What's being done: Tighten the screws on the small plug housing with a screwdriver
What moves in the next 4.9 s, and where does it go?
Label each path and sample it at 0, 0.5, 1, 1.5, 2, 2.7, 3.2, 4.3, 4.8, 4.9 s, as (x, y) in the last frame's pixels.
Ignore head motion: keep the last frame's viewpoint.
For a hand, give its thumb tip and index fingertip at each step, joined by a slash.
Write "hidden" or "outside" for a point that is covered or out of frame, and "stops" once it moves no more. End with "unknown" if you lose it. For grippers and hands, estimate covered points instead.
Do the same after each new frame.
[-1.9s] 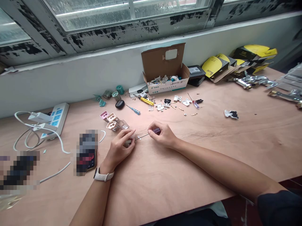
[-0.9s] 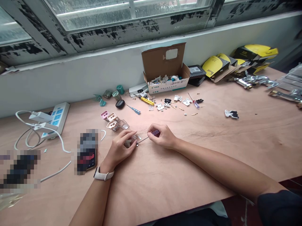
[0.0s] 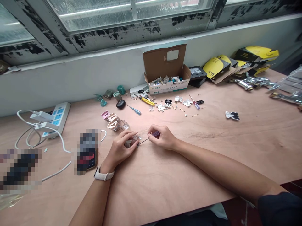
purple-handled screwdriver: (151, 137) (150, 137) (152, 134) (153, 133) (154, 130) (152, 132) (153, 130) (153, 126) stops
small clear plastic housing: (133, 141) (133, 141) (132, 141) (131, 140) (130, 138) (130, 138) (128, 137) (131, 136) (129, 134) (129, 135)
left hand: (137, 140)/(139, 134) (138, 141)/(139, 135) (139, 141)/(139, 135) (137, 139)/(138, 133) (134, 138)/(134, 131) (135, 139)/(135, 132) (134, 137)/(134, 130) (134, 137)/(135, 130) (132, 135)/(133, 128) (132, 135)/(132, 128)
right hand: (150, 135)/(150, 137) (150, 136)/(150, 137) (150, 132)/(151, 134) (151, 130)/(153, 130) (151, 127)/(154, 128) (150, 129)/(152, 130) (151, 126)/(154, 128) (150, 123)/(153, 122) stops

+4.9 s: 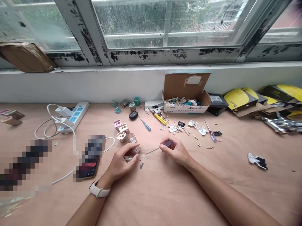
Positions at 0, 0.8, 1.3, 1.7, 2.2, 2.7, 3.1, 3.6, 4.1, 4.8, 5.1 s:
purple-handled screwdriver: (160, 148) (158, 149) (157, 149) (157, 149) (155, 149) (154, 148) (156, 146) (156, 148) (154, 151) (155, 152) (157, 150)
right hand: (159, 145)/(161, 145) (157, 148)/(159, 149) (157, 148)/(159, 149) (156, 147)/(158, 149) (154, 149)/(155, 150) (155, 147)/(156, 148) (156, 145)/(157, 146) (155, 147)/(156, 147) (155, 151)/(156, 151) (155, 151)/(157, 153) (156, 148)/(158, 150)

